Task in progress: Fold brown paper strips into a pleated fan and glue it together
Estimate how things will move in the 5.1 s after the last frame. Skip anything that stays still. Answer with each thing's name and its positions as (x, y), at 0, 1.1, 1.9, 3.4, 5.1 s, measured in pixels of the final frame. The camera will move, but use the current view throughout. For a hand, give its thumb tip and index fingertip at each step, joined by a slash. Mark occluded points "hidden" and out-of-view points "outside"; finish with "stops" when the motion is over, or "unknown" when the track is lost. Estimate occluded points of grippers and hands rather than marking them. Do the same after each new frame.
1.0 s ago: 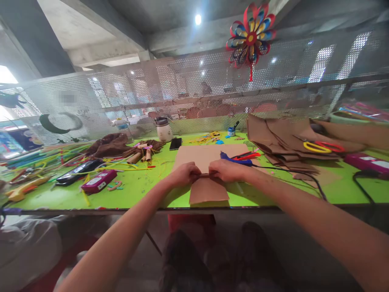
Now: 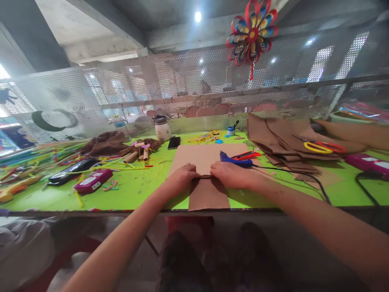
pleated brown paper strip: (208, 193) (204, 187) (210, 185) (209, 179) (195, 180)
left hand: (195, 178)/(202, 180) (206, 167)/(200, 174) (208, 167)/(209, 169) (201, 163)/(200, 170) (204, 160)/(206, 164)
right hand: (219, 178)/(216, 179) (211, 169)/(208, 162) (211, 164)/(212, 167) (215, 159)/(215, 165) (214, 170)/(209, 171)

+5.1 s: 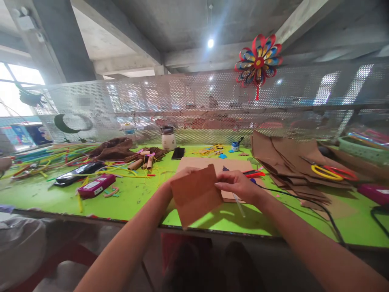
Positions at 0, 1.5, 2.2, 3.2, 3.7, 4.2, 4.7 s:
pleated brown paper strip: (196, 195) (201, 204) (202, 201) (201, 206) (206, 200) (204, 201) (209, 200)
left hand: (207, 176)/(209, 180) (198, 190)/(199, 189) (193, 189)/(199, 189) (196, 187)/(198, 189) (204, 177)/(200, 186) unknown
right hand: (216, 188)/(211, 187) (209, 190)/(209, 191) (216, 193)/(213, 192) (213, 188)/(211, 190) (213, 179)/(211, 181) (211, 183)/(209, 184) (210, 174)/(219, 185)

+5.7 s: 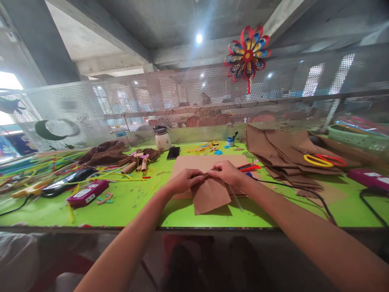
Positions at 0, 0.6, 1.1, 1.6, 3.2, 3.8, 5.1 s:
pleated brown paper strip: (210, 195) (207, 202) (209, 201) (212, 197) (199, 202) (203, 202) (207, 199)
left hand: (205, 178)/(206, 181) (206, 184)/(204, 188) (207, 184)/(200, 189) (204, 181)/(199, 187) unknown
right hand: (206, 174)/(209, 178) (207, 182)/(210, 187) (207, 180)/(215, 185) (210, 175)/(218, 178) (206, 182)/(202, 186) (207, 186)/(204, 185) (218, 190)/(210, 189)

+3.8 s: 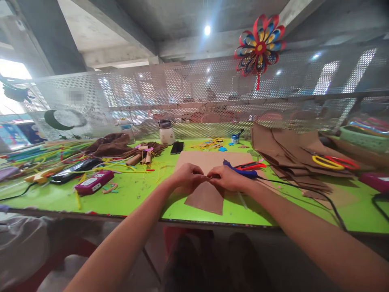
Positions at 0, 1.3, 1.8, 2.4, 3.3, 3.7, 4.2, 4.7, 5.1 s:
pleated brown paper strip: (205, 196) (210, 194) (211, 196) (208, 197) (206, 194) (208, 192) (207, 189) (214, 174) (212, 180)
left hand: (205, 178)/(203, 179) (198, 184)/(206, 183) (199, 183)/(206, 185) (205, 173)/(205, 179) (207, 175)/(204, 181) (209, 172)/(208, 178) (210, 171)/(210, 176) (208, 165)/(214, 163) (208, 170)/(210, 171)
right hand: (210, 181)/(207, 181) (221, 185)/(213, 184) (221, 188)/(213, 186) (218, 184)/(213, 185) (213, 174)/(210, 176) (212, 173)/(211, 175) (215, 170)/(210, 167) (216, 158)/(214, 162) (215, 166)/(213, 168)

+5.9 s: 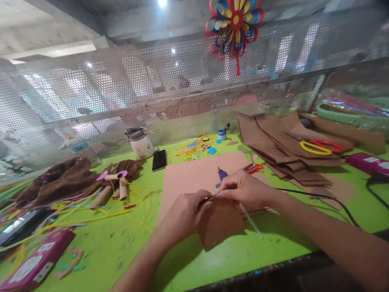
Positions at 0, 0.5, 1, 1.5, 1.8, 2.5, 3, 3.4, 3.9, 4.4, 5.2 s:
pleated brown paper strip: (219, 221) (217, 226) (222, 230) (234, 233) (210, 237) (210, 230) (213, 229) (214, 229) (214, 228) (213, 233) (210, 231)
left hand: (211, 203)/(213, 203) (206, 205)/(204, 215) (206, 209)/(202, 221) (214, 219)/(212, 226) unknown
right hand: (217, 196)/(220, 200) (215, 195)/(220, 200) (218, 201)/(226, 208) (229, 221)/(212, 209) (224, 218)/(219, 214) (212, 209)/(210, 209) (211, 208)/(214, 209) (220, 209)/(216, 212) (231, 210)/(219, 215) (223, 211)/(220, 213) (215, 204)/(214, 209)

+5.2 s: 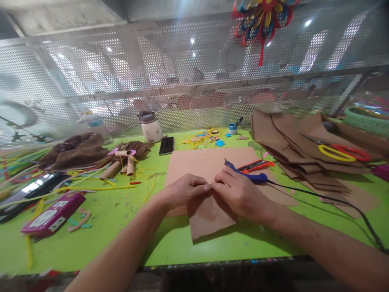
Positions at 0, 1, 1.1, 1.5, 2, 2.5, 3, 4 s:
pleated brown paper strip: (209, 214) (222, 193) (221, 194) (228, 193) (228, 195) (245, 222) (213, 219) (213, 214)
left hand: (214, 188)/(210, 199) (213, 186)/(215, 186) (213, 186)/(215, 187) (212, 185)/(214, 188) (210, 179)/(208, 189) (220, 197)/(222, 204) (204, 172)/(210, 175) (210, 196)/(207, 197)
right hand: (218, 190)/(216, 195) (226, 178)/(225, 180) (226, 180)/(223, 181) (227, 176)/(224, 179) (230, 170)/(228, 176) (237, 197)/(222, 190) (224, 201)/(222, 203) (215, 195)/(218, 197)

